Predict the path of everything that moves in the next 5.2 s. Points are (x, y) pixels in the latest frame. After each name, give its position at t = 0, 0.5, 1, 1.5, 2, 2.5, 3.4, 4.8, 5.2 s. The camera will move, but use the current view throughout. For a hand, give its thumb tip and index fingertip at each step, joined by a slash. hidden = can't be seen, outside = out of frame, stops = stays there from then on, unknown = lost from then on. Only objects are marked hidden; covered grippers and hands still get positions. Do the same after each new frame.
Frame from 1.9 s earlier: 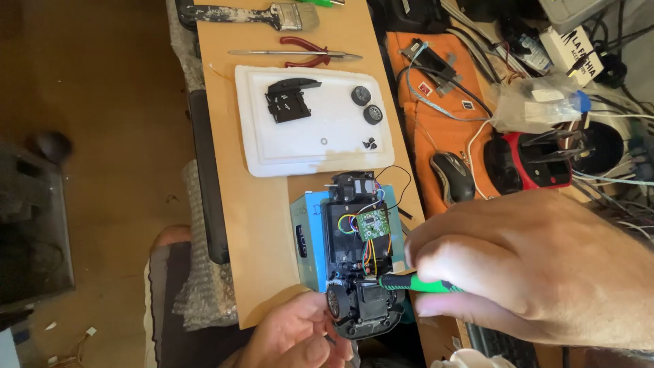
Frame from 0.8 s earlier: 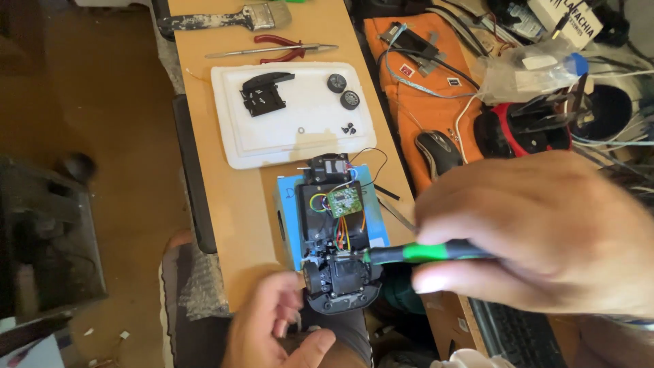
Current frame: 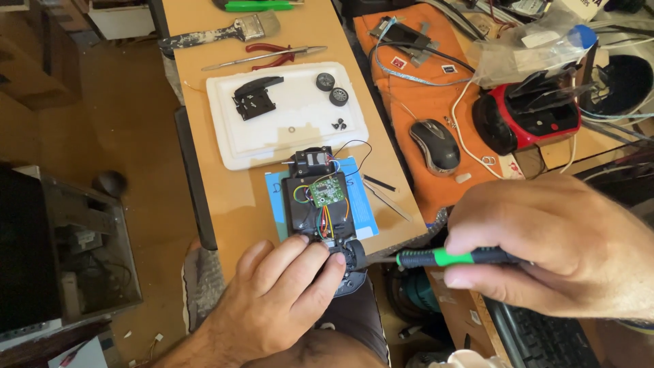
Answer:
green and black screwdriver: (448, 257) (410, 272) (399, 286) (389, 271) (386, 264) (387, 272) (370, 278) (336, 289) (349, 286)
black toy car chassis with circuit board: (323, 219) (318, 216) (317, 218) (314, 216) (311, 217) stops
left hand: (330, 274)/(338, 260) (331, 284)/(334, 270) (327, 278)/(331, 268) (330, 275)/(328, 266) (327, 274)/(325, 268) (326, 276)/(323, 267) (314, 284)/(305, 270) (299, 284)/(310, 272) (304, 279)/(311, 273)
right hand: (453, 279)/(455, 247) (408, 293)/(420, 268) (411, 297)/(405, 284) (385, 301)/(413, 258) (382, 299)/(382, 241) (378, 299)/(403, 259) (373, 303)/(377, 269) (324, 315)/(364, 278) (338, 318)/(389, 276)

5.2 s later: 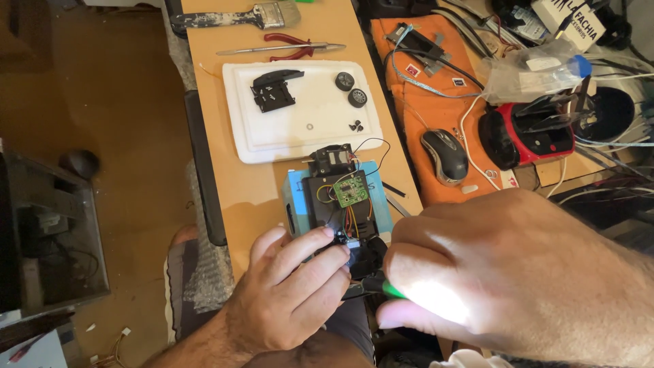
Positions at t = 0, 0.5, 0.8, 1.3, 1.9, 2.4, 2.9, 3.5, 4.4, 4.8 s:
green and black screwdriver: (392, 290) (390, 295) (389, 296) (382, 294) (389, 290) (388, 295) (429, 247) (398, 234) (388, 247) (381, 245)
left hand: (340, 280)/(345, 274) (339, 283)/(345, 274) (337, 286)/(346, 274) (351, 280)/(344, 276) (338, 285)/(345, 275) (341, 286)/(346, 277) (342, 282)/(350, 271) (354, 278)/(353, 279) (357, 276)/(357, 276) (355, 285)/(357, 279)
right hand: (380, 322)/(435, 282) (381, 319)/(428, 286) (383, 320)/(429, 293) (372, 321)/(425, 291) (385, 302)/(421, 284) (374, 326)/(423, 294) (440, 262)/(442, 237) (399, 247)/(409, 228) (415, 241)/(424, 239) (362, 276)/(407, 246)

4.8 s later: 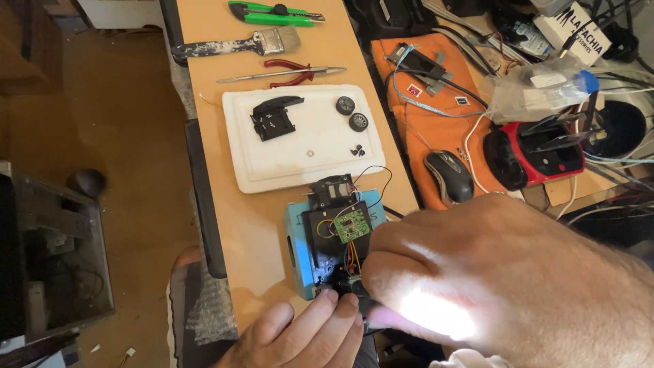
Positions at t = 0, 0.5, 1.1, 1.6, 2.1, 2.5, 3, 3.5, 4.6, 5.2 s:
green and black screwdriver: (382, 289) (372, 289) (382, 289) (381, 292) (374, 296) (382, 285) (439, 272) (428, 274) (419, 281) (422, 286)
left hand: (356, 325)/(359, 320) (362, 316)/(358, 316) (356, 308)/(361, 317) (362, 318)/(361, 316) (359, 316)/(359, 315) (381, 304)/(361, 314) (363, 319)/(363, 313) (366, 316)/(365, 312) (365, 320)/(367, 314) (371, 323)/(370, 320)
right hand: (361, 330)/(409, 293) (358, 321)/(413, 283) (368, 319)/(408, 275) (363, 320)/(420, 278) (357, 318)/(410, 283) (364, 318)/(423, 280) (431, 289)/(455, 265) (412, 298)/(459, 266) (411, 301)/(424, 266) (414, 306)/(427, 274)

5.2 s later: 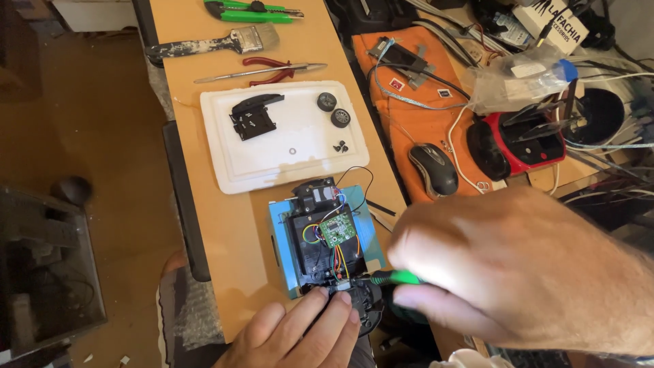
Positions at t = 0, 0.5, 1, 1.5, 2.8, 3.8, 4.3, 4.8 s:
green and black screwdriver: (404, 277) (405, 279) (403, 284) (404, 276) hidden hidden (386, 277) (400, 279)
right hand: (396, 297)/(408, 265) (390, 311)/(444, 271) (389, 316)/(447, 275) (395, 306)/(451, 271) (440, 311)/(426, 290) outside/(415, 306) (413, 328)/(402, 266) (444, 286)/(422, 277)

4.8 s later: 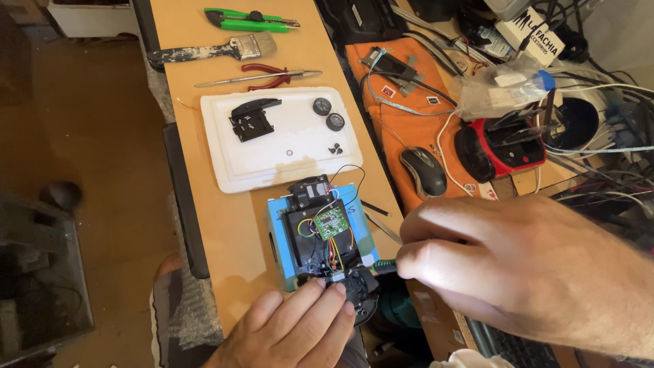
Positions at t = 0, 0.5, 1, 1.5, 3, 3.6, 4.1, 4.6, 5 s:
green and black screwdriver: (391, 266) (422, 246) (395, 154) (328, 88) (274, 93) (284, 88) (318, 125) (380, 178) (420, 221)
black toy car chassis with circuit board: (324, 249) (335, 250) (334, 236) stops
tiny metal screw: hidden hidden hidden hidden hidden hidden (231, 140) (258, 185) (281, 224)
left hand: (349, 316)/(352, 307) (337, 276)/(320, 256) (235, 173)/(233, 180) (236, 99)/(230, 112) (184, 115)/(189, 108) (223, 120)/(221, 94) (239, 145)/(238, 135) (251, 189)/(253, 178) (281, 231)/(281, 217)
right hand: (431, 271)/(412, 262) (436, 256)/(417, 234) (404, 169)/(393, 145) (332, 98)/(331, 78) (278, 99)/(272, 89) (292, 97)/(283, 81) (329, 136)/(322, 119) (391, 194)/(391, 170) (431, 242)/(429, 211)

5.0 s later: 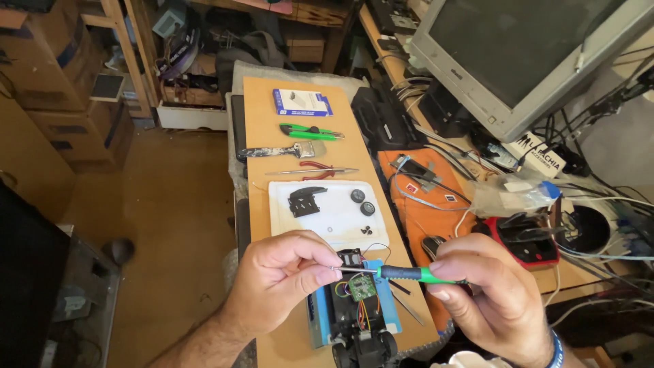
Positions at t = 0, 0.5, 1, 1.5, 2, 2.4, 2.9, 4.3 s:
green and black screwdriver: (429, 275) (462, 294) (472, 328) (432, 321) (423, 320) (418, 318) (412, 320) (399, 326)
tiny metal screw: (336, 268) (367, 285) hidden hidden hidden hidden hidden hidden
left hand: (335, 274)/(336, 264) (368, 288)/(367, 284) outside/(359, 331) outside/(358, 359) outside/(362, 367) outside/(371, 359) stops
right hand: (437, 290)/(435, 268) (466, 308)/(465, 280) (485, 342)/(478, 326) (443, 326)/(442, 321) (433, 326)/(432, 320) (413, 334)/(415, 307) (404, 345)/(446, 317) (394, 349)/(437, 319)

